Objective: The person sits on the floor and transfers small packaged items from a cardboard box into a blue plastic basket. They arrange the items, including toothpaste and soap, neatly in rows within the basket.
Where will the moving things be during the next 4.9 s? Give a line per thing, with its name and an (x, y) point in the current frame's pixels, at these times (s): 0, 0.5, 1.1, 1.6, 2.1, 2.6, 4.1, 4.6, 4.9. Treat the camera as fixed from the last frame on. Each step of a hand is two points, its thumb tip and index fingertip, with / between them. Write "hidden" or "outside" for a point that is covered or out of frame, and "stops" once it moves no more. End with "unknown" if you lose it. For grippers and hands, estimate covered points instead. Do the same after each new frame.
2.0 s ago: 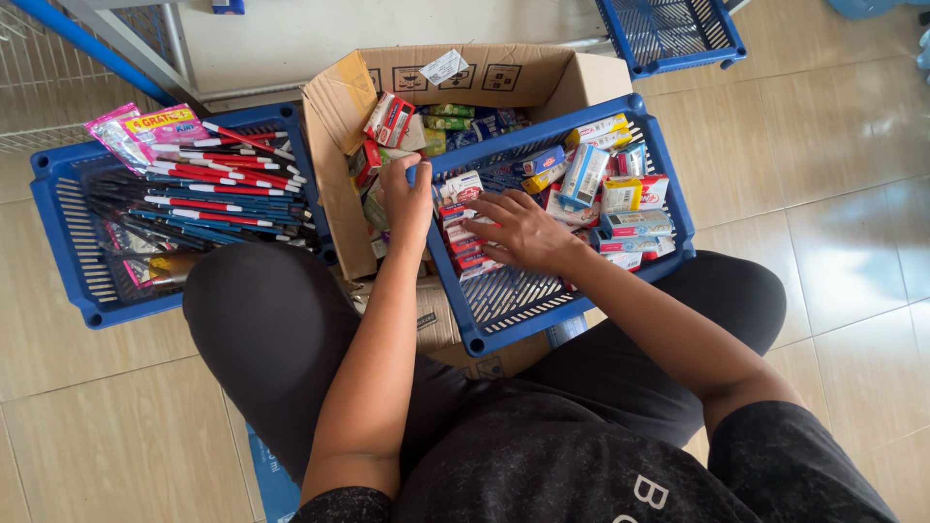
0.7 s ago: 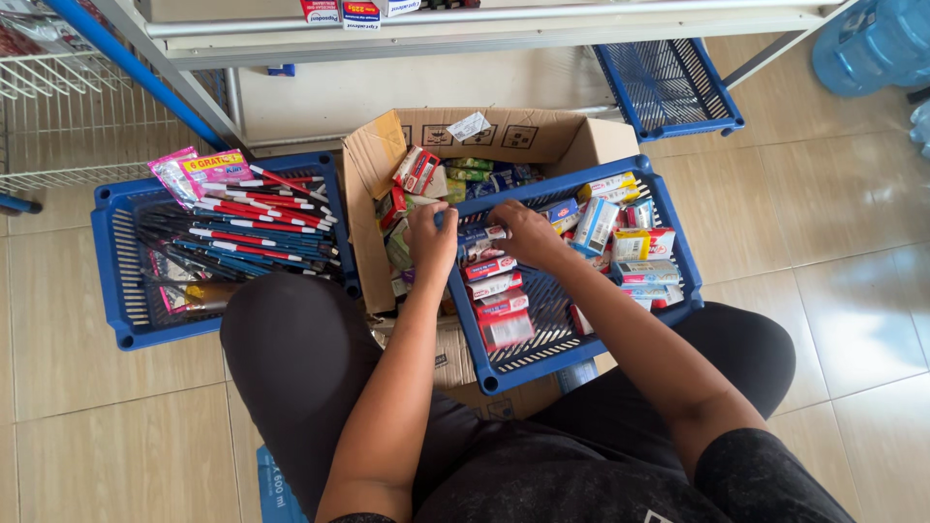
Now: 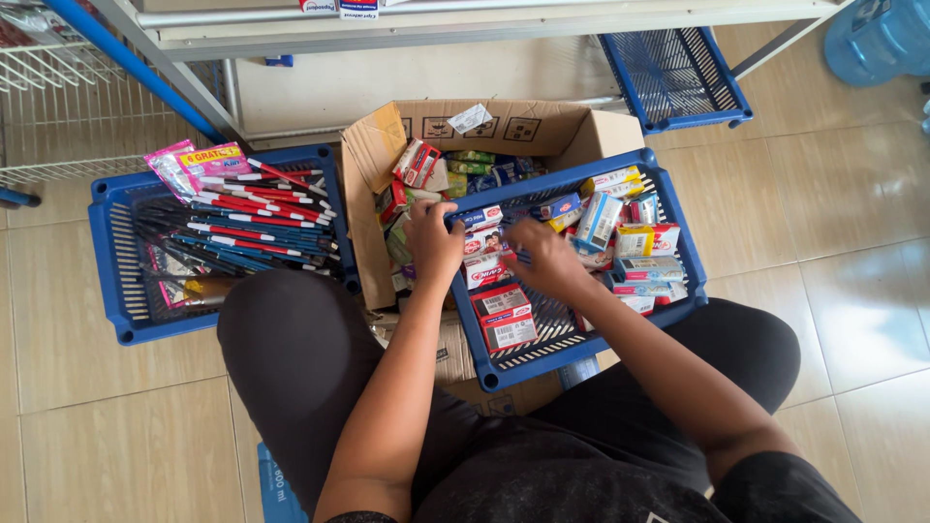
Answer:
red and white soap bar: (488, 270) (489, 272) (484, 249) (486, 246) (482, 250) (494, 257) (493, 247) stops
left hand: (460, 225)/(454, 209) (458, 227)/(454, 215) (458, 229)/(454, 212) (481, 262)/(462, 211) (472, 259)/(457, 222) (477, 263)/(456, 224) (470, 256)/(457, 221) stops
right hand: (505, 263)/(504, 235) (493, 285)/(484, 229) (495, 262)/(485, 225) (494, 257)/(496, 217) (480, 234)/(468, 213) (475, 238)/(462, 215) (506, 218)/(501, 198) (511, 218)/(504, 211) (547, 228)/(547, 198)

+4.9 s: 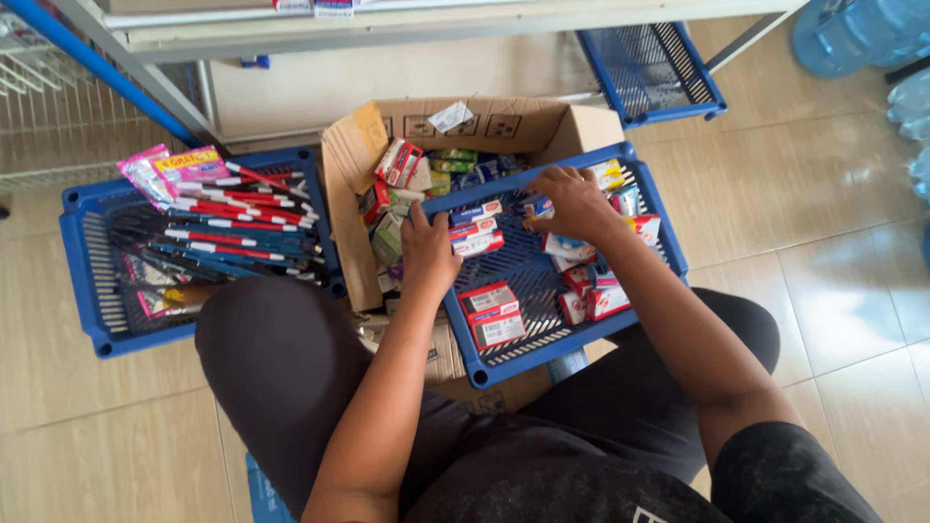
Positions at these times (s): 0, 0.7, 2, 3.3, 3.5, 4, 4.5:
blue and white soap bar: (541, 209) (551, 252) (527, 197) (463, 221) (459, 222) (448, 224) (464, 218)
red and white soap bar: (474, 230) (473, 229) (474, 238) (468, 245) stops
red and white soap bar: (478, 244) (477, 243) (480, 252) (476, 259) stops
left hand: (455, 253)/(443, 216) (453, 254)/(442, 223) (460, 265)/(446, 218) (465, 268)/(439, 198) (462, 251)/(428, 194) (424, 204)/(416, 191) (434, 202)/(421, 192)
right hand: (531, 223)/(530, 193) (545, 264)/(534, 246) (542, 206)/(536, 185) (480, 271)/(463, 198) (477, 270)/(460, 201) (474, 276)/(448, 204) (478, 272)/(501, 190)

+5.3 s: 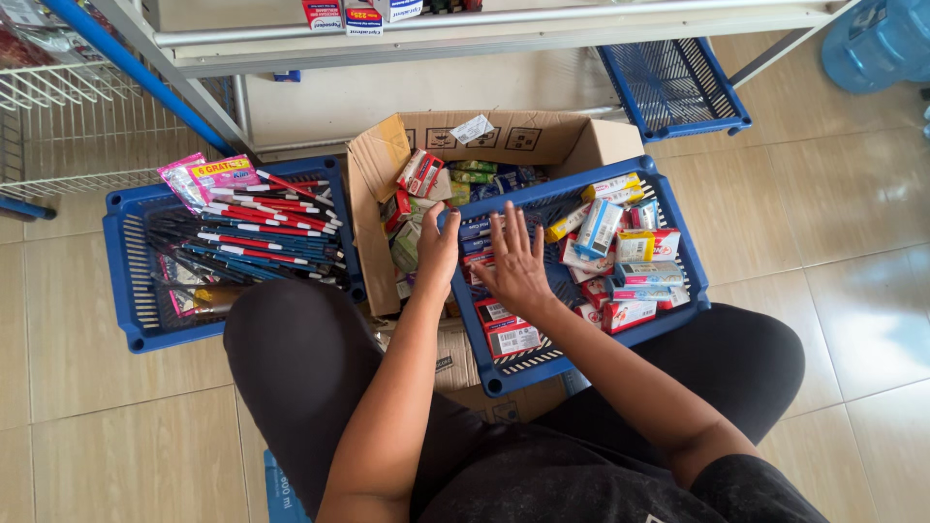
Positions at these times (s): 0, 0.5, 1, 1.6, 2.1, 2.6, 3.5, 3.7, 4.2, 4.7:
red and white soap bar: (497, 311) (497, 311) (500, 313) (499, 288) stops
red and white soap bar: (513, 337) (513, 337) (513, 337) (513, 337) (513, 335) (518, 307) (501, 305) stops
left hand: (454, 212)/(442, 203) (456, 219)/(445, 206) (457, 222)/(446, 207) (457, 223)/(446, 209) (456, 224)/(446, 210) (455, 225)/(445, 211) (446, 229)/(438, 214) stops
right hand: (471, 266)/(495, 216) (507, 274)/(504, 234) (518, 323)/(511, 298) (517, 296)/(528, 276) (519, 349)/(517, 319) (536, 315)/(534, 291) (542, 322)/(550, 286) (614, 309)/(616, 269) (632, 303)/(642, 258) (637, 309)/(645, 264)

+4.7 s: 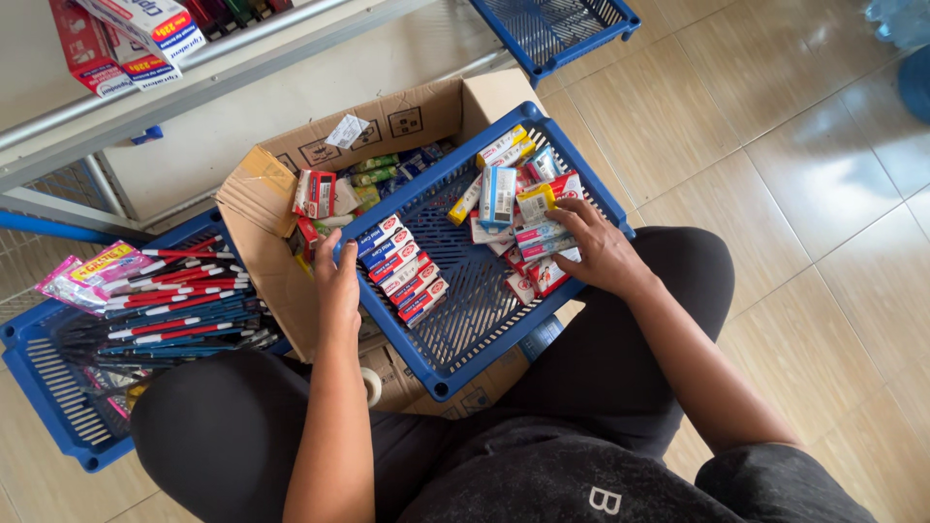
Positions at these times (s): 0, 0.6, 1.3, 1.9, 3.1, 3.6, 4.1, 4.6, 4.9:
red and white soap bar: (549, 275) (549, 275) (549, 275) (535, 288) (454, 326) (459, 340) (424, 321) stops
light blue Lux soap bar: (543, 232) (555, 209) (532, 147) (555, 138) stops
light blue Lux soap bar: (548, 248) (555, 228) (533, 173) stops
right hand: (556, 259)/(548, 213) (562, 237)/(566, 198) (536, 191)/(554, 144) (554, 296)/(540, 271) (473, 321)/(468, 296) (473, 341)/(467, 316) (443, 323)/(446, 300) (541, 272)/(520, 254) (537, 271)/(528, 249)

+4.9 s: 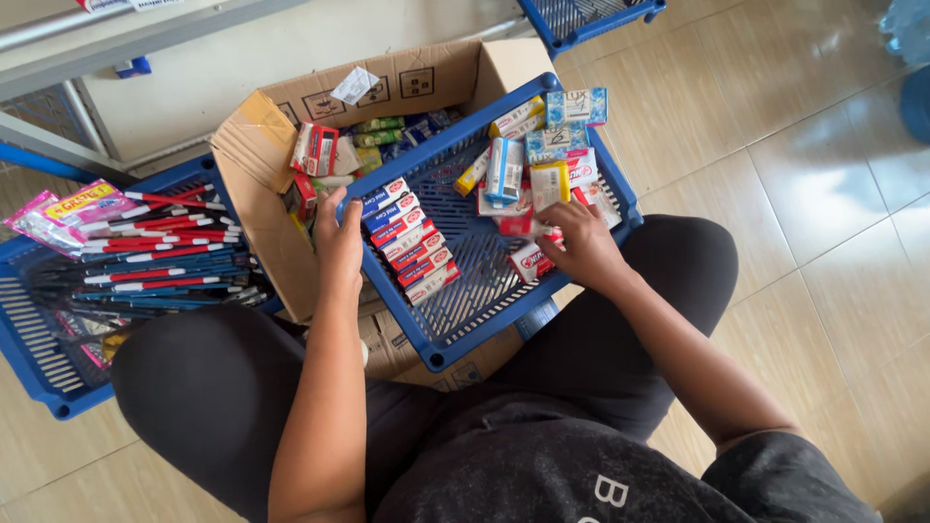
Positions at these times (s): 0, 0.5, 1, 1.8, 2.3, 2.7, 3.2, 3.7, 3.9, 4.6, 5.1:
red and white soap bar: (535, 228) (474, 278) (455, 302) (435, 302) stops
red and white soap bar: (532, 260) (532, 260) (532, 260) (524, 271) (508, 277) (434, 327) (440, 324) (445, 315) stops
red and white soap bar: (501, 205) (501, 205) (501, 205) (501, 205) (501, 205) (501, 205) (501, 205) (498, 208) (495, 204) (498, 254) (444, 334)
right hand: (543, 246)/(536, 223) (495, 284)/(488, 251) (474, 307)/(467, 278) (537, 272)/(513, 253) (519, 285)/(506, 264) (453, 325)/(433, 316) (454, 335)/(440, 309) (502, 240)/(494, 218) (490, 225)/(477, 198) (511, 261)/(494, 247) (458, 340)/(439, 328)

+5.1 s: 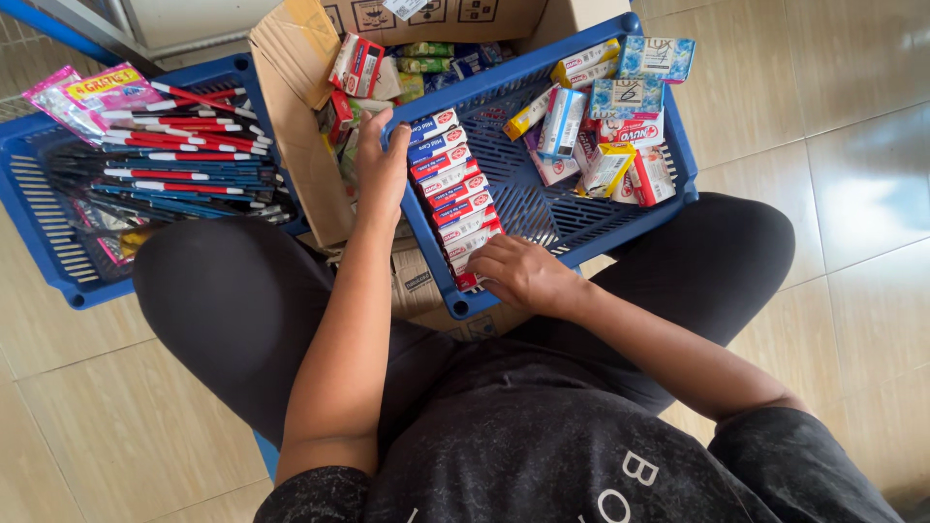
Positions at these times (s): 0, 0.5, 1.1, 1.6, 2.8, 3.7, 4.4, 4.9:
yellow and white soap bar: (530, 113) (530, 113) (530, 113) (530, 113) (525, 114) (503, 115) (483, 98) (483, 98)
right hand: (485, 287)/(468, 271) (487, 274)/(476, 256) (478, 239)/(495, 190) (479, 198)/(490, 151) (541, 123)/(529, 95) (505, 112)/(519, 81) (519, 113)/(528, 78) (597, 176)/(602, 149)

